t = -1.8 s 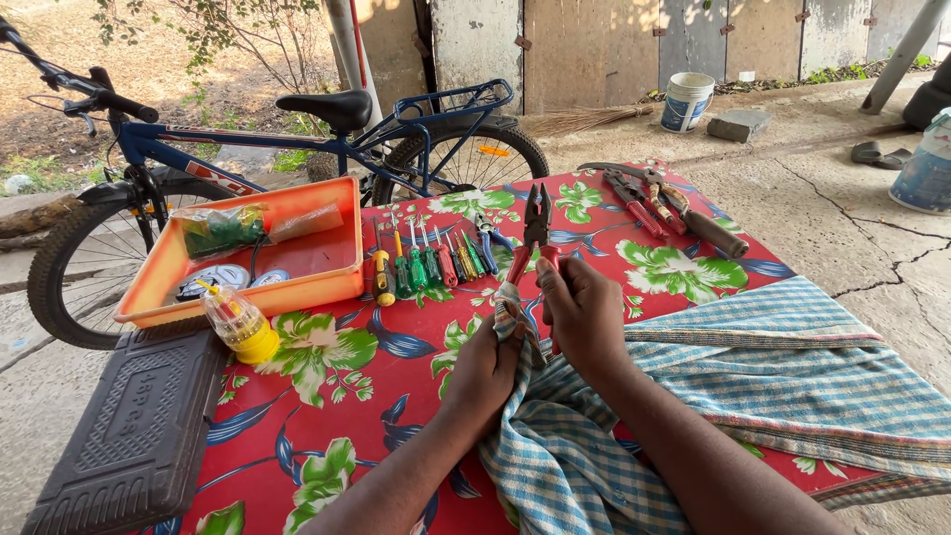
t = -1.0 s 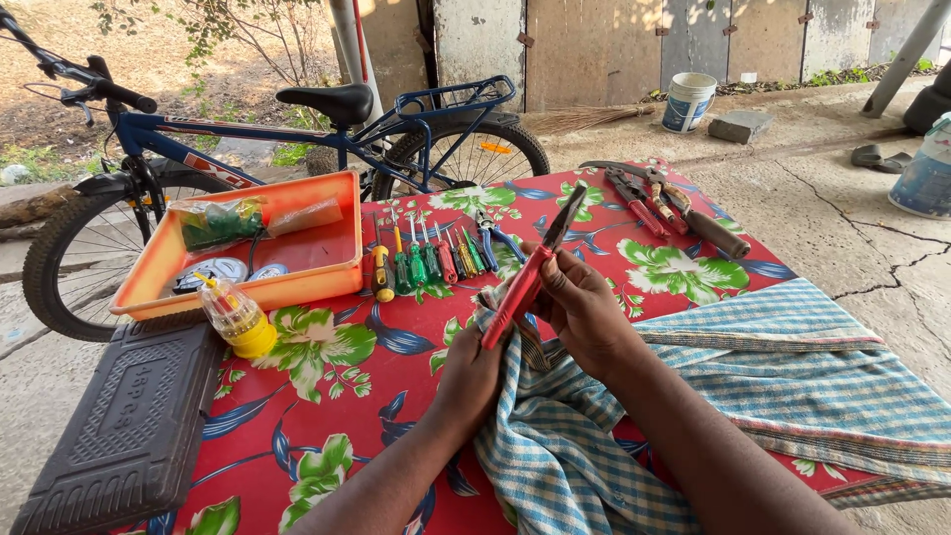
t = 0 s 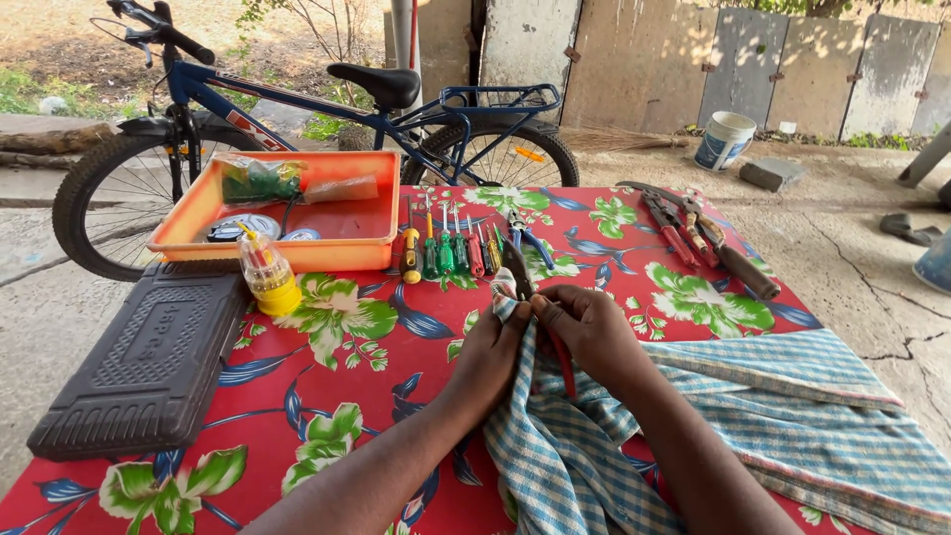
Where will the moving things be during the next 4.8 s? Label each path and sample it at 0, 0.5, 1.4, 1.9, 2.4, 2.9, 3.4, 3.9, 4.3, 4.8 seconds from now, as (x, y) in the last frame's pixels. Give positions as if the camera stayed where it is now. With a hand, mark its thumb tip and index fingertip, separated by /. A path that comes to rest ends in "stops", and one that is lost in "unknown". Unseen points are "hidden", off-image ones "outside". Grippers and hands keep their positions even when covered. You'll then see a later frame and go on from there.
red-handled combination pliers: (530, 302) (531, 287) (548, 281) (534, 286) (569, 265) (541, 281) (566, 266) (609, 276) (605, 253) (559, 224)
blue and white checked cloth: (654, 416) (661, 412) (668, 405) (664, 406) (609, 417) (604, 424) (606, 420) (607, 429) (609, 404) (600, 424)
left hand: (522, 306)/(530, 318) (525, 320)/(524, 324) (530, 320)/(526, 318) (525, 316)/(525, 317) (538, 329)/(538, 327) (530, 310)/(535, 312) (543, 315)/(545, 325) (570, 364)/(569, 344) (565, 356)/(563, 349) (579, 412)/(586, 381)
right hand: (539, 299)/(528, 307) (540, 295)/(540, 306) (564, 280)/(559, 302) (543, 293)/(542, 312) (585, 264)/(573, 283) (551, 284)/(549, 308) (585, 262)/(566, 270) (593, 269)/(578, 280) (589, 271)/(610, 288) (561, 223)/(579, 227)

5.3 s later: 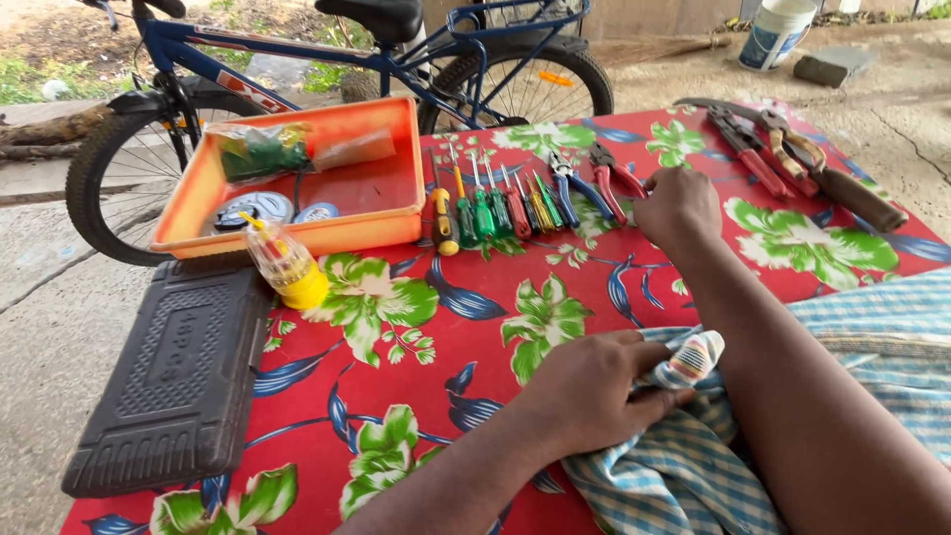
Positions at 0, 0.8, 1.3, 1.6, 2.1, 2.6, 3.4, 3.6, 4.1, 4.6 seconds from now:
blue and white checked cloth: (698, 424) (725, 438) (723, 427) (731, 425) (736, 424) stops
pliers with worn yellowish handles: (788, 147) (788, 147) (788, 147) (788, 147) (788, 147) (788, 147) (772, 155) (773, 153) (766, 159) (720, 136)
right hand: (645, 208)/(648, 189) (639, 195)/(648, 185) (732, 199)/(757, 180) (718, 198)/(721, 190) (713, 201)/(711, 193) (727, 187)/(752, 181) (762, 200)/(788, 188) (760, 201)/(788, 189) (758, 168)/(758, 178) (737, 141)/(743, 151)

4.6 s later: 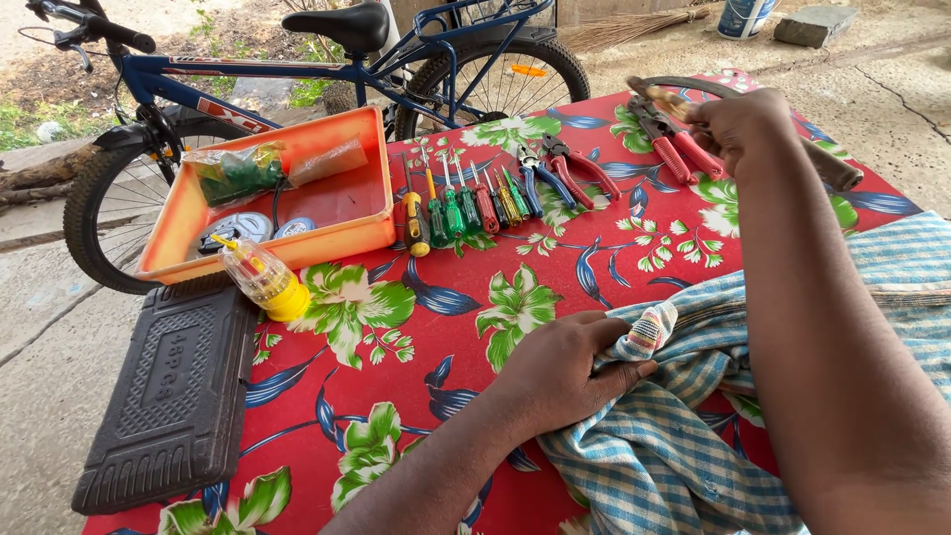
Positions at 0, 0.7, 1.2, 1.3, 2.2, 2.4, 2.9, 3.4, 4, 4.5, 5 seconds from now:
blue and white checked cloth: (695, 383) (687, 383) (686, 385) (686, 385) (678, 385) (677, 384) (678, 384) (679, 385) (676, 388) (679, 387) (690, 379)
pliers with worn yellowish handles: (672, 106) (610, 165) (610, 164) (611, 164) (596, 148) (593, 147) (593, 148) (596, 152) (610, 157) stops
right hand: (691, 109)/(698, 118) (645, 174)/(647, 163) (648, 171)/(652, 164) (646, 172)/(653, 169) (595, 181)/(599, 162) (601, 181)/(601, 169) (600, 185)/(604, 174) (595, 178)/(613, 172) (551, 203)/(550, 173) (558, 178)/(561, 166) (673, 155)/(705, 158)

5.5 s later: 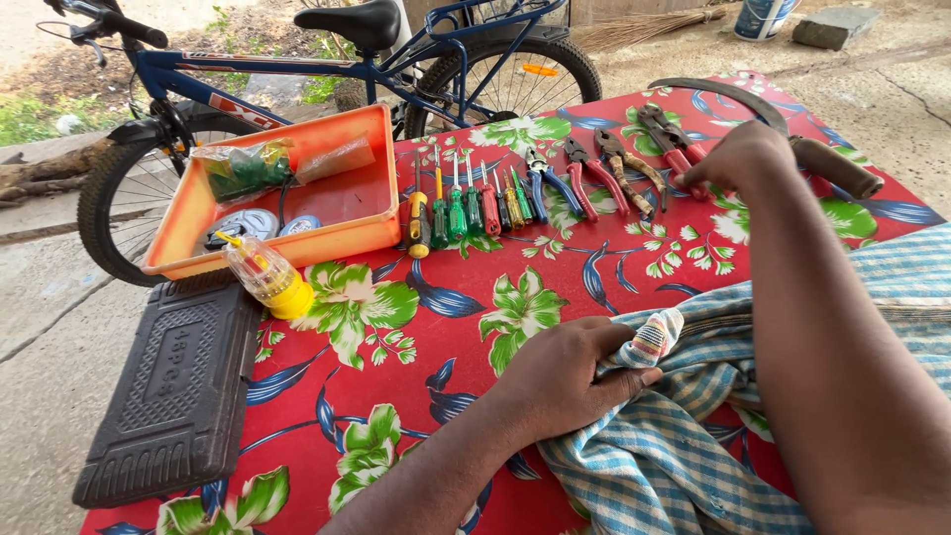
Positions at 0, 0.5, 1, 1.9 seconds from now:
large red-handled crimping tool: (673, 146) (658, 158) stops
right hand: (679, 187)/(728, 184) (682, 194)/(697, 174) (672, 178)/(713, 179) (762, 164)/(789, 168)

